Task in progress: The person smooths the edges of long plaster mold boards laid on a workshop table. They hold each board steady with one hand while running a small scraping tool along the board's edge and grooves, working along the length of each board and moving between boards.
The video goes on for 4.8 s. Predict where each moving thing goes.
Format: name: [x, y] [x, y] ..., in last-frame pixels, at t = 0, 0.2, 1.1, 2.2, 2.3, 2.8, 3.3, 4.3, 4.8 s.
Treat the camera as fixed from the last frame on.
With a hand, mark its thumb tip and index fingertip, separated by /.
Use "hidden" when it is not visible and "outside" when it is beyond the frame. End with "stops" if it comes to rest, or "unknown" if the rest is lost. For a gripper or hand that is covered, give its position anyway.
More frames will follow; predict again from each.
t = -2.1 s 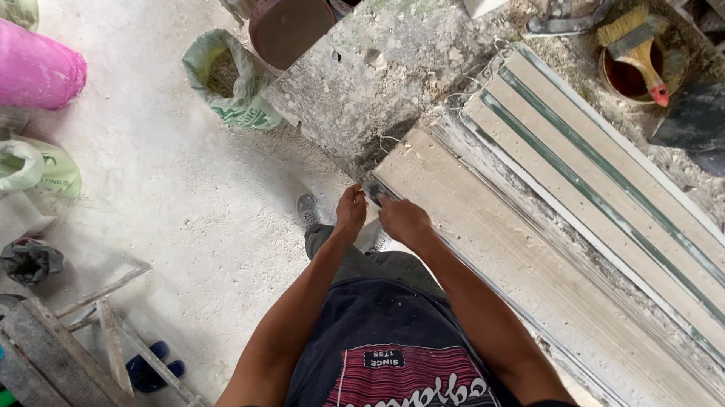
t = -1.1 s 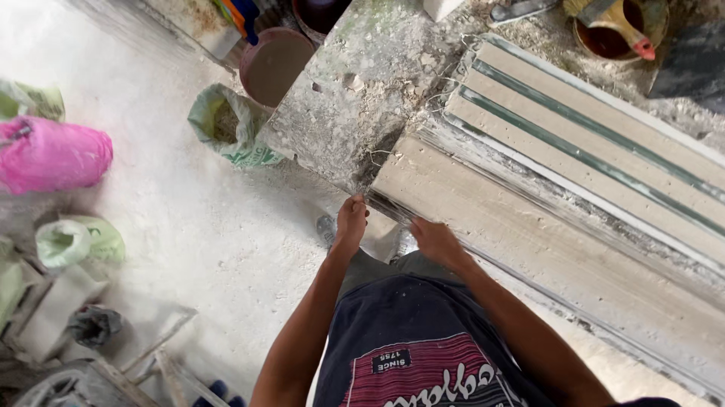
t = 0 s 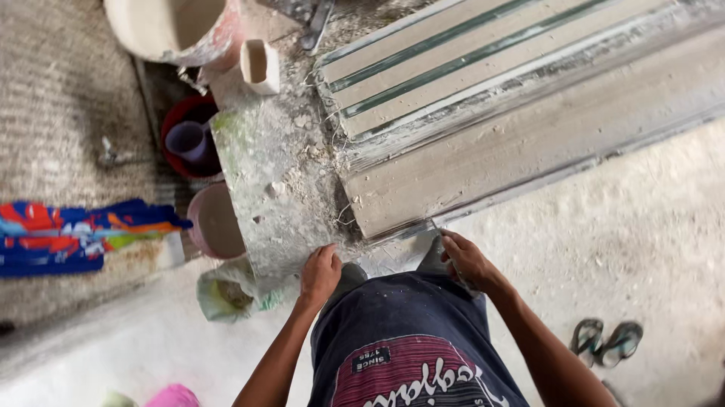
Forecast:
small metal scraping knife: [446, 251] [432, 250] [430, 234] [457, 211] [483, 200] [538, 191] [635, 171] outside [610, 162]
left hand: [336, 253]/[335, 241] [347, 234]/[348, 220] [368, 241]/[373, 207] [461, 184]/[444, 152] [457, 185]/[442, 154] [466, 189]/[449, 156] [523, 156]/[509, 117] [588, 132]/[559, 105] [586, 133]/[557, 108]
right hand: [446, 240]/[439, 233] [443, 238]/[433, 230] [457, 210]/[436, 218] [463, 199]/[470, 196] [480, 192]/[488, 191] [554, 174]/[532, 180] [663, 133]/[643, 142] outside [618, 153]/[602, 159]

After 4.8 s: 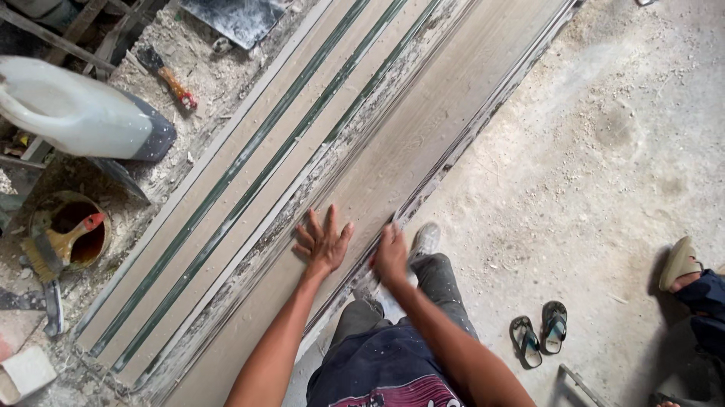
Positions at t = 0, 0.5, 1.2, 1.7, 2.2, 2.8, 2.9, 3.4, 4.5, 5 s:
small metal scraping knife: [390, 235] [530, 76] [524, 77] [420, 198] [530, 71] [526, 69] [506, 97] [557, 33] outside outside
left hand: [353, 228]/[330, 208] [426, 139]/[397, 116] [424, 145]/[397, 122] [429, 137]/[404, 116] [457, 77]/[429, 58] [498, 53]/[470, 33] [493, 58]/[466, 39] [506, 47]/[478, 28] outside outside
right hand: [388, 229]/[385, 232] [537, 29]/[527, 49] [537, 35]/[521, 46] [413, 200]/[407, 198] [531, 34]/[520, 46] [539, 33]/[521, 54] [519, 65]/[505, 74] outside/[558, 6] outside outside

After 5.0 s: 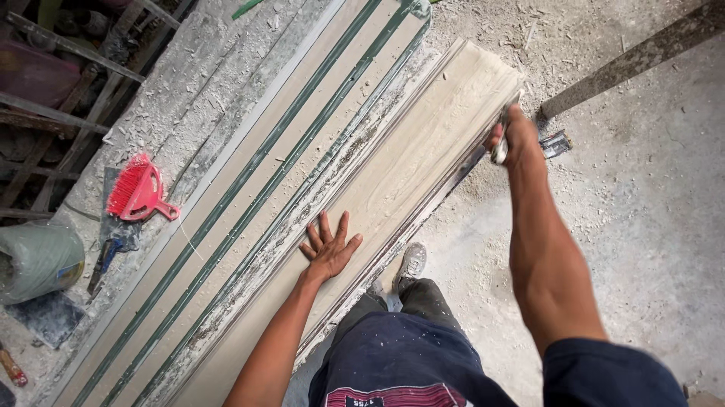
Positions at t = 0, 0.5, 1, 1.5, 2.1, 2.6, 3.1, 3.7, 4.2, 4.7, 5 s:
small metal scraping knife: [502, 138] [413, 227] [458, 185] [513, 160] [487, 168] [481, 192] [485, 183] [498, 143] [516, 142] [531, 105] [542, 142]
left hand: [362, 240]/[344, 214] [373, 224]/[352, 198] [389, 217]/[364, 192] [381, 218]/[358, 193] [378, 213]/[357, 189] [379, 212]/[355, 187] [377, 214]/[355, 187] [380, 209]/[360, 182] [380, 208]/[360, 182] [386, 206]/[365, 181] [396, 211]/[369, 177]
right hand: [507, 102]/[491, 112] [409, 217]/[404, 229] [472, 147]/[454, 159] [530, 114]/[517, 131] [493, 134]/[483, 155] [493, 167]/[482, 167] [482, 169]/[477, 174] [487, 136]/[481, 144] [520, 117]/[504, 132] [534, 91]/[522, 101] [537, 124]/[536, 129]

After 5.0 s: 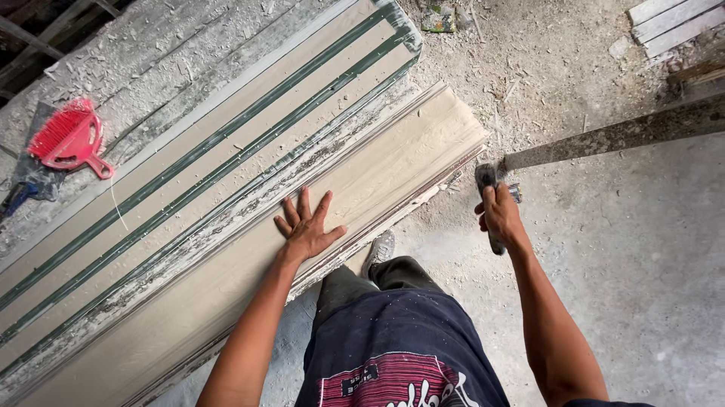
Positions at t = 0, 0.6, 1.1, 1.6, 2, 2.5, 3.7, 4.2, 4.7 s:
small metal scraping knife: [489, 203] [468, 171] [452, 157] [429, 162] [422, 167] [471, 150] [419, 162] [376, 196] [348, 217]
left hand: [346, 232]/[328, 193] [378, 226]/[353, 204] [413, 214]/[392, 193] [418, 204]/[393, 187] [412, 187]/[392, 181] [409, 190]/[390, 182] [416, 192]/[391, 185] [406, 201]/[384, 193] [360, 225]/[333, 221]
right hand: [489, 186]/[487, 190] [469, 178]/[473, 175] [453, 166]/[450, 163] [449, 148]/[435, 149] [441, 164]/[444, 160] [446, 163]/[450, 161] [436, 160]/[431, 157] [399, 193]/[393, 182] [363, 214]/[364, 204]

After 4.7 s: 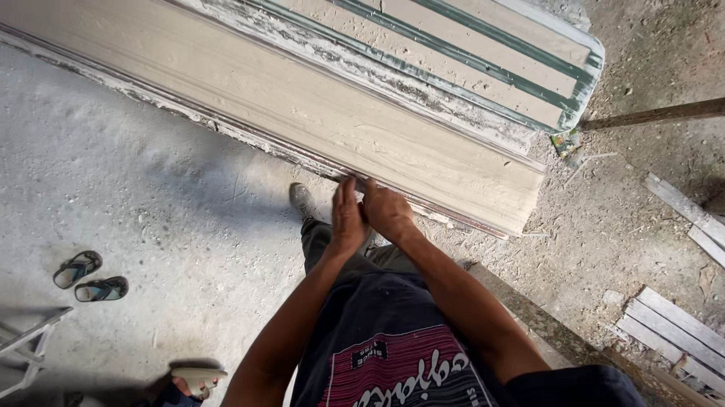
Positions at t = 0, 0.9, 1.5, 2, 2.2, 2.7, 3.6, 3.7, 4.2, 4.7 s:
small metal scraping knife: [362, 185] [414, 202] [345, 171] [270, 139] [308, 148] [285, 146] [247, 138] [259, 143] [171, 105] [81, 67]
left hand: [361, 201]/[351, 174] [322, 189]/[305, 159] [276, 168]/[258, 137] [252, 157]/[229, 121] [245, 154]/[229, 118] [210, 148]/[198, 113] [168, 136]/[155, 103] [172, 138]/[162, 108] [118, 112]/[97, 78] [76, 95]/[56, 62]
right hand: [374, 198]/[381, 192] [419, 207]/[426, 216] [346, 177]/[358, 166] [281, 144]/[293, 139] [304, 152]/[318, 153] [288, 155]/[302, 159] [246, 144]/[258, 137] [263, 155]/[275, 142] [173, 118]/[186, 106] [92, 77]/[110, 78]

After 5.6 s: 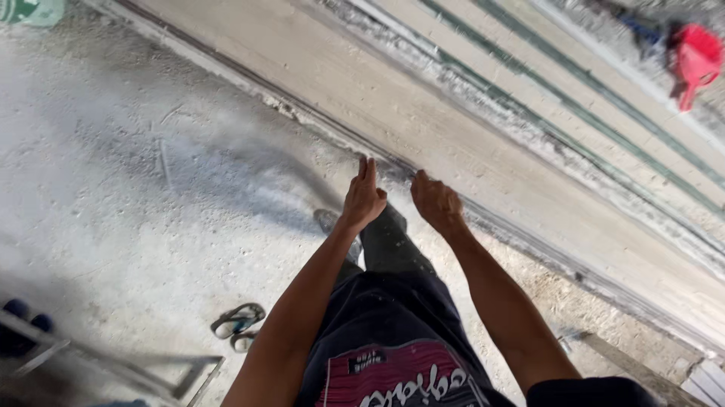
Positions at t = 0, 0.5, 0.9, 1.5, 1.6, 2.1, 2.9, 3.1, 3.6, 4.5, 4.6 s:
small metal scraping knife: [408, 175] [423, 184] [418, 181] [352, 147] [384, 167] [326, 131] [316, 129] [307, 124] [324, 133] [301, 121] [285, 114]
left hand: [379, 192]/[368, 158] [364, 185]/[357, 153] [369, 180]/[361, 150] [345, 169]/[338, 142] [345, 170]/[338, 145] [311, 148]/[302, 121] [290, 134]/[280, 109] [281, 128]/[271, 101] [277, 125]/[264, 100] [247, 112]/[241, 91] [245, 110]/[235, 84]
right hand: [422, 178]/[431, 161] [427, 192]/[425, 181] [421, 193]/[430, 190] [371, 163]/[376, 155] [396, 180]/[401, 170] [337, 147]/[342, 134] [327, 143]/[338, 136] [318, 137]/[324, 130] [323, 138]/[338, 139] [293, 126]/[310, 124] [277, 112]/[294, 110]

